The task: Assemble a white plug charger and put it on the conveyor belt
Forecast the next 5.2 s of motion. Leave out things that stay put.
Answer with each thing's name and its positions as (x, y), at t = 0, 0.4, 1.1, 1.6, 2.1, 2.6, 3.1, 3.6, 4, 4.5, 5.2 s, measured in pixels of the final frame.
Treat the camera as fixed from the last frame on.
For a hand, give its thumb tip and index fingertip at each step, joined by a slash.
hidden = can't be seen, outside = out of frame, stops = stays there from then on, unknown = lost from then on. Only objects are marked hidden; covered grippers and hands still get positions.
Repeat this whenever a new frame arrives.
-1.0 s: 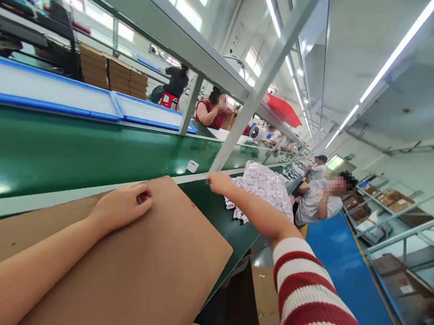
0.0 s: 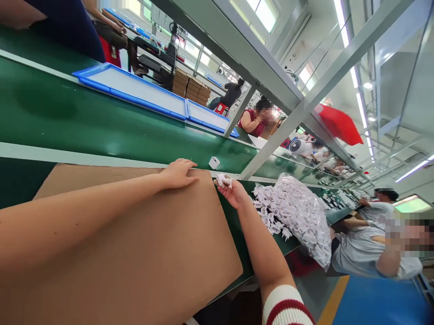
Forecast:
white charger housing: (214, 162) (204, 158) (199, 199) (197, 200) (196, 198) (138, 138) (58, 127) stops
white two-pin plug cap: (223, 180) (217, 189) (204, 186) (192, 191) (195, 193) (140, 131) (55, 117) stops
left hand: (199, 177)/(197, 166) (215, 166)/(207, 160) (205, 206)/(203, 194) (204, 201)/(197, 202) (204, 202)/(199, 201) (142, 144)/(139, 140) (178, 160)/(182, 150) (178, 154)/(182, 139) (178, 165)/(183, 159) (179, 156)/(190, 149) (146, 136)/(152, 143)
right hand: (222, 180)/(220, 177) (207, 191)/(206, 187) (206, 190)/(205, 184) (212, 199)/(199, 191) (206, 196)/(202, 183) (197, 196)/(204, 183) (197, 199)/(199, 186) (198, 200)/(197, 189) (197, 201)/(197, 191) (197, 201)/(196, 194) (196, 202)/(192, 196)

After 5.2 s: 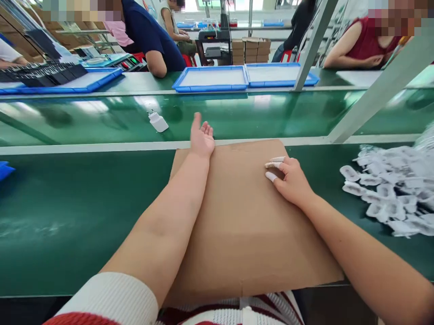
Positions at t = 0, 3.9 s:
left hand: (214, 114)/(221, 120) (250, 125)/(249, 127)

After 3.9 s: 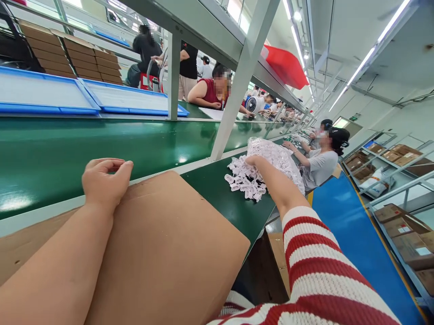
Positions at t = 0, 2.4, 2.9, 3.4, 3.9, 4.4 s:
clear plastic bag of white plug caps: (278, 161) (281, 164) (286, 165) (290, 166) stops

